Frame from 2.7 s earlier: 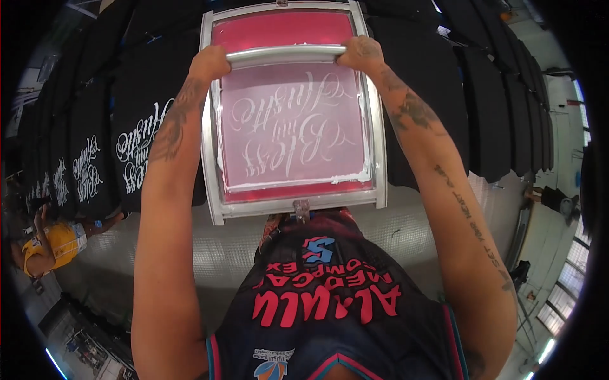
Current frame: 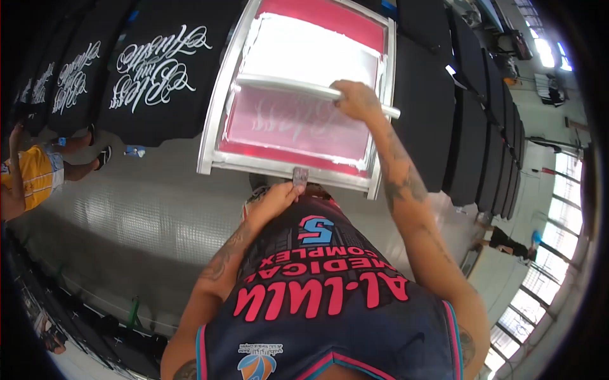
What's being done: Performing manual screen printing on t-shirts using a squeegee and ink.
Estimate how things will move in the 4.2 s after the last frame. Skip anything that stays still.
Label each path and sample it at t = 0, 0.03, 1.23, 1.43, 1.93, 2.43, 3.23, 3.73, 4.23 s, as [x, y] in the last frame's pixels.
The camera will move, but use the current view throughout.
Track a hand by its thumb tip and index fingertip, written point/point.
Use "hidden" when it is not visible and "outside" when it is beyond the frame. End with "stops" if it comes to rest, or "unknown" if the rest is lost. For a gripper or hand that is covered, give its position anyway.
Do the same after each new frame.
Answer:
aluminum printing screen with pink mesh: [304, 90] [304, 89] [353, 99] [394, 120] [403, 119] [394, 127] [397, 120] stops
aluminum-handled squeegee: [314, 93] [313, 103] [418, 128] [446, 149] [450, 141] [445, 146] [415, 129] [412, 185] [418, 130]
left hand: [302, 187]/[296, 196] [302, 186]/[297, 196] [247, 121]/[241, 125] [321, 137]/[310, 140] [342, 134]/[327, 140] [341, 136]/[329, 140] [380, 117]/[390, 103] [371, 183]/[382, 171] [378, 112]/[380, 107]
right hand: [337, 100]/[333, 89] [336, 111]/[331, 101] [422, 137]/[414, 130] [450, 156]/[443, 148] [454, 147]/[447, 141] [450, 149]/[444, 147] [424, 138]/[424, 131] [436, 195]/[438, 190] [441, 146]/[443, 146]

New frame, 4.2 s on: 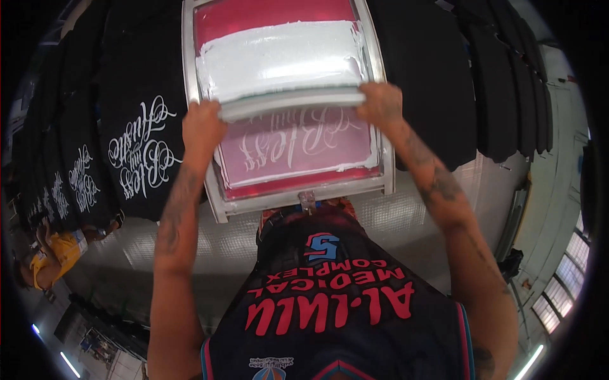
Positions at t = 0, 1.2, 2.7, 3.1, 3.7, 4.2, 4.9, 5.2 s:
aluminum printing screen with pink mesh: [287, 100] [287, 100] [287, 100] [287, 100] [284, 88] [285, 80] [285, 89] [285, 89]
aluminum-handled squeegee: [290, 101] [284, 58] [276, 7] [273, 35] [268, 23] [302, 167] [284, 48] [291, 123]
left hand: [214, 121]/[215, 113] [211, 78]/[210, 72] [207, 36]/[200, 29] [262, 155]/[256, 147] [310, 204]/[316, 216] [319, 197]/[320, 210] [246, 165]/[239, 153] [222, 143]/[223, 127]
right hand: [358, 98]/[362, 95] [349, 59]/[354, 52] [346, 14]/[340, 1] [301, 31]/[302, 18] [292, 22]/[281, 9] [333, 166]/[321, 158] [305, 44]/[296, 37] [333, 122]/[325, 108]

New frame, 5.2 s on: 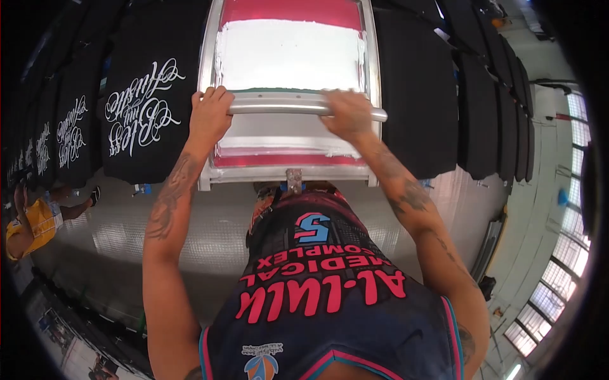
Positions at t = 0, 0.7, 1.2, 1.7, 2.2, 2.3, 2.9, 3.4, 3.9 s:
aluminum-handled squeegee: [295, 104] [294, 160] [297, 36] [295, 156] [296, 42] [298, 26] [297, 20] [289, 8] [298, 86]
left hand: [225, 110]/[231, 94] [226, 162]/[228, 152] [230, 43]/[225, 38] [223, 160]/[227, 154] [234, 42]/[232, 39] [235, 27]/[232, 22] [252, 85]/[247, 76] [295, 194]/[293, 204] [300, 184]/[298, 194]
right hand: [332, 111]/[328, 97] [358, 162]/[358, 154] [348, 50]/[354, 43] [358, 168]/[359, 160] [353, 54]/[358, 49] [352, 38]/[356, 31] [320, 31]/[318, 20] [318, 16]/[312, 1] [327, 87]/[318, 74]

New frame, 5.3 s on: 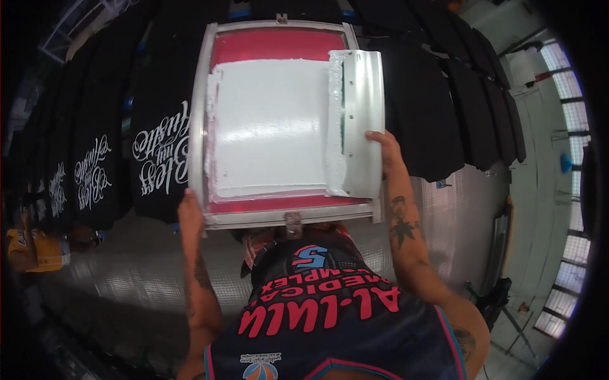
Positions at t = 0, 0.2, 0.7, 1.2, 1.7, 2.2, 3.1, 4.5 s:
aluminum printing screen with pink mesh: [284, 123] [313, 123] [320, 118] [319, 127] [315, 115] stops
aluminum-handled squeegee: [360, 123] [381, 122] [379, 113] [381, 121] [330, 68] [323, 135] [327, 149] [315, 70]
left hand: [186, 191]/[194, 199] [218, 186]/[224, 195] [229, 173]/[234, 187] [231, 177]/[235, 186] [232, 161]/[233, 169] [262, 144]/[269, 129] [262, 156]/[263, 149] [259, 79]/[257, 75]
right hand: [365, 133]/[360, 127] [389, 131]/[382, 126] [386, 112]/[380, 109] [388, 122]/[382, 118] [345, 73]/[343, 60] [371, 140]/[367, 129] [380, 154]/[380, 146] [364, 82]/[362, 76]

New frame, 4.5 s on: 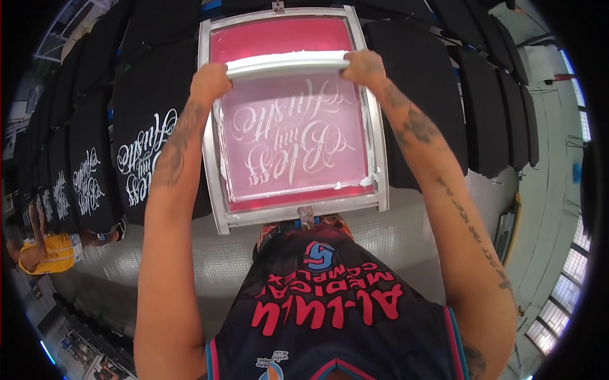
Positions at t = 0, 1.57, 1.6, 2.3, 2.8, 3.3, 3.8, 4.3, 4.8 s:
aluminum-handled squeegee: [287, 66] [277, 40] [283, 43] [275, 45] [301, 157] [295, 117] [287, 128] [300, 203] [295, 129]
left hand: [224, 83]/[223, 77] [219, 62]/[216, 52] [223, 60]/[219, 47] [305, 221]/[309, 231] [311, 213]/[315, 224] [302, 216]/[299, 229] [225, 153]/[224, 133] [236, 216]/[240, 205] [228, 143]/[229, 135]
right hand: [348, 75]/[348, 67] [339, 42]/[335, 29] [339, 45]/[334, 33] [300, 47]/[288, 33] [329, 153]/[318, 145] [330, 123]/[322, 109] [315, 128]/[309, 119] [364, 195]/[364, 187] [357, 129]/[358, 122]

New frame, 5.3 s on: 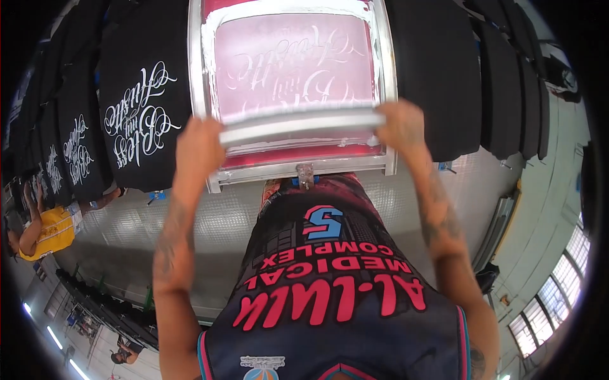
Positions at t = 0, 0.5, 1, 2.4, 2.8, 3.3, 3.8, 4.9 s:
aluminum printing screen with pink mesh: [292, 74] [292, 74] [292, 74] [282, 75] [287, 67] [287, 65] [288, 62] [429, 69]
aluminum-handled squeegee: [301, 124] [299, 165] [283, 1] outside [289, 47] [306, 136] [382, 69] [474, 81]
left hand: [217, 137]/[217, 125] [229, 172]/[229, 165] [210, 18]/[208, 12] [312, 176]/[319, 188] [310, 179]/[313, 192] [300, 184]/[297, 190] [201, 142]/[206, 141] [339, 106]/[333, 118]
right hand: [372, 118]/[373, 105] [366, 158]/[369, 151] [346, 4]/outside outside [318, 46]/[306, 37] [337, 144]/[334, 130] [394, 77]/[387, 74] [480, 83]/[471, 79]

